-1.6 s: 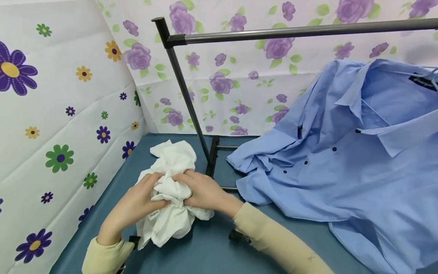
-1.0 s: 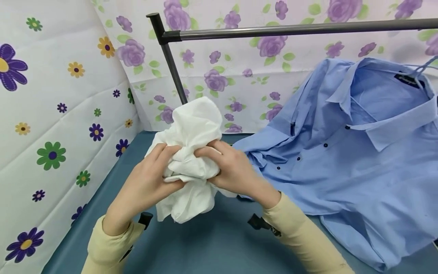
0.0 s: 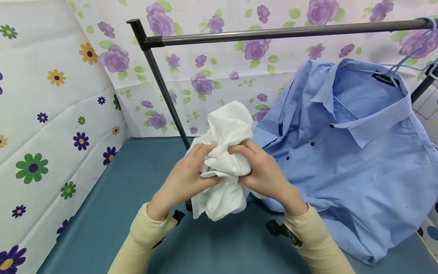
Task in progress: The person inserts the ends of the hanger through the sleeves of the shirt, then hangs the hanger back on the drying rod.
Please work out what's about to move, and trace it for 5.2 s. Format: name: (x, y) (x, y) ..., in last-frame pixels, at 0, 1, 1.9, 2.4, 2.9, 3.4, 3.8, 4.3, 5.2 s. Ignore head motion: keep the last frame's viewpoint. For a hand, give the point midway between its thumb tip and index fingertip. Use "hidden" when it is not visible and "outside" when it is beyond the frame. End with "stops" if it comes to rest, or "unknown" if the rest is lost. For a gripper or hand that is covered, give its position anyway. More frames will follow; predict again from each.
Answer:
white shirt: (223, 162) (233, 180) (233, 180) (230, 181) (229, 181) (225, 174) (226, 167) (217, 168) (231, 178)
left hand: (218, 163) (230, 173) (219, 177) (213, 190) (212, 183) (203, 163) (179, 147) (155, 155) (185, 141)
right hand: (232, 162) (240, 173) (240, 163) (226, 187) (226, 185) (234, 162) (252, 145) (263, 149) (260, 123)

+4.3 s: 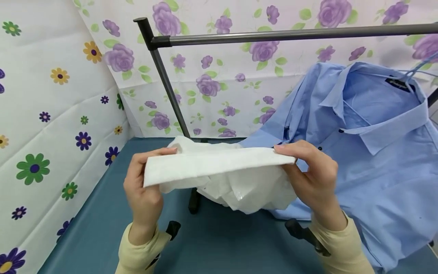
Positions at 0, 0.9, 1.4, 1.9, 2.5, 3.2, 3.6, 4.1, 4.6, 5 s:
white shirt: (226, 174) (238, 183) (239, 192) (236, 203) (235, 205) (234, 206) (235, 204) (234, 197) (233, 200) (232, 201)
left hand: (161, 159) (191, 144) (211, 158) (214, 165) (216, 166) (216, 166) (212, 157) (202, 144) (197, 144) (199, 148)
right hand: (276, 156) (270, 127) (260, 140) (251, 168) (243, 172) (244, 176) (247, 166) (257, 170) (257, 194) (258, 194)

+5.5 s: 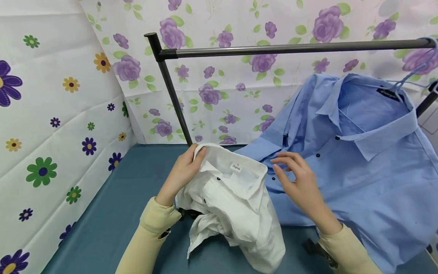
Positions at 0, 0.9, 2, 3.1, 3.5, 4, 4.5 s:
white shirt: (233, 205) (232, 208) (234, 208) (235, 204) (236, 188) (238, 171) (241, 169)
left hand: (203, 152) (205, 157) (202, 150) (208, 152) (207, 135) (208, 114) (208, 114)
right hand: (269, 166) (247, 176) (256, 173) (256, 164) (260, 142) (270, 117) (273, 115)

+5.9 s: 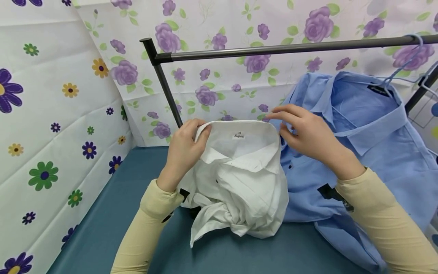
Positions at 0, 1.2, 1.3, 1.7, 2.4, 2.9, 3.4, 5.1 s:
white shirt: (236, 180) (236, 183) (235, 183) (235, 183) (237, 185) (238, 187) (236, 189) (235, 193)
left hand: (207, 128) (206, 132) (207, 132) (203, 131) (206, 135) (209, 137) (208, 139) (212, 142)

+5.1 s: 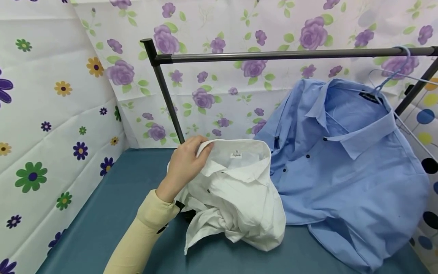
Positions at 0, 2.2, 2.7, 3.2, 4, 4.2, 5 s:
light blue wire hanger: hidden hidden hidden hidden (311, 157) (304, 158) (287, 158)

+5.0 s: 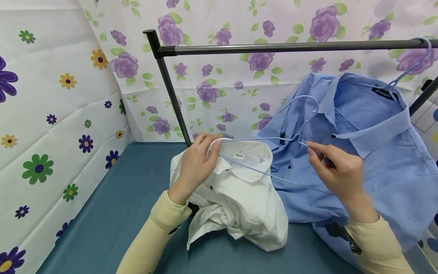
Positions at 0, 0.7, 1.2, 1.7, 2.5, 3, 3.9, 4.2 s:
white shirt: (234, 194) (233, 199) (233, 202) (232, 202) (232, 196) (234, 187) stops
light blue wire hanger: (293, 157) (274, 162) (265, 167) (259, 170) (268, 165) (278, 161) (284, 161) (285, 162)
left hand: (219, 139) (232, 144) (247, 148) (255, 151) (233, 151) (192, 129) (178, 109) (190, 123)
right hand: (305, 149) (286, 155) (271, 160) (263, 163) (274, 160) (288, 154) (295, 152) (296, 153)

